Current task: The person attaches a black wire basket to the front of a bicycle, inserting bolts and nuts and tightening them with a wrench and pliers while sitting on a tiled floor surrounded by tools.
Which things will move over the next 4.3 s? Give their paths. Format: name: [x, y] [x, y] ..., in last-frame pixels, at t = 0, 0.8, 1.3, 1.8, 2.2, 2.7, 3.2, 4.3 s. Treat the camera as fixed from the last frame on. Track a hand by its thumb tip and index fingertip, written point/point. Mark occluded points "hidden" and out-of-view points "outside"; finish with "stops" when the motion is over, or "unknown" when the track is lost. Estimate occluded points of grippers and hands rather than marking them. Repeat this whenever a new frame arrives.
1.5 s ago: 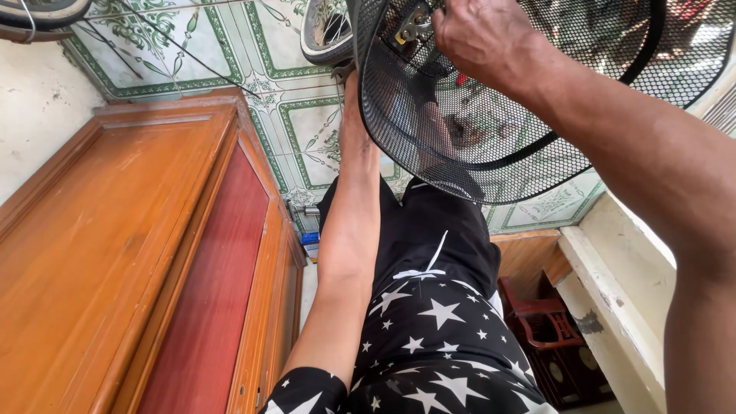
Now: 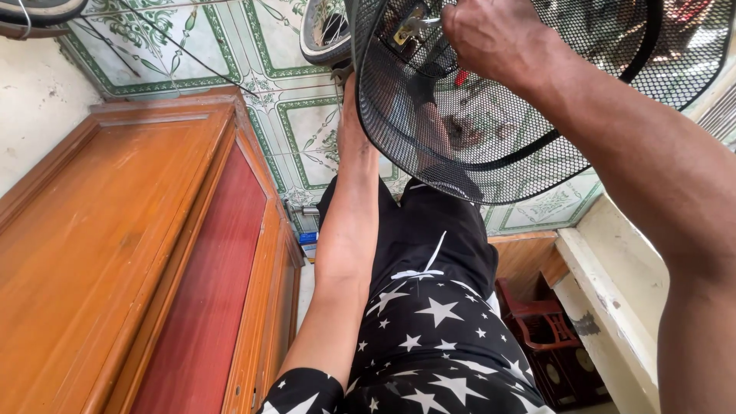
metal socket wrench: [438, 21] [429, 32] [428, 51] [434, 29] [433, 28] [433, 28] [428, 50] hidden
left hand: [377, 78]/[370, 66] [385, 86]/[369, 69] [386, 91]/[379, 80] [388, 88]/[377, 68] [378, 87]/[371, 70] [373, 85]/[375, 75] [387, 91]/[372, 73] [383, 93]/[369, 76]
right hand: [468, 15]/[481, 15] [457, 32]/[470, 31] [433, 75]/[453, 79] [456, 31]/[476, 20] [470, 20]/[482, 30] [460, 32]/[470, 28] [438, 57]/[454, 68] unknown

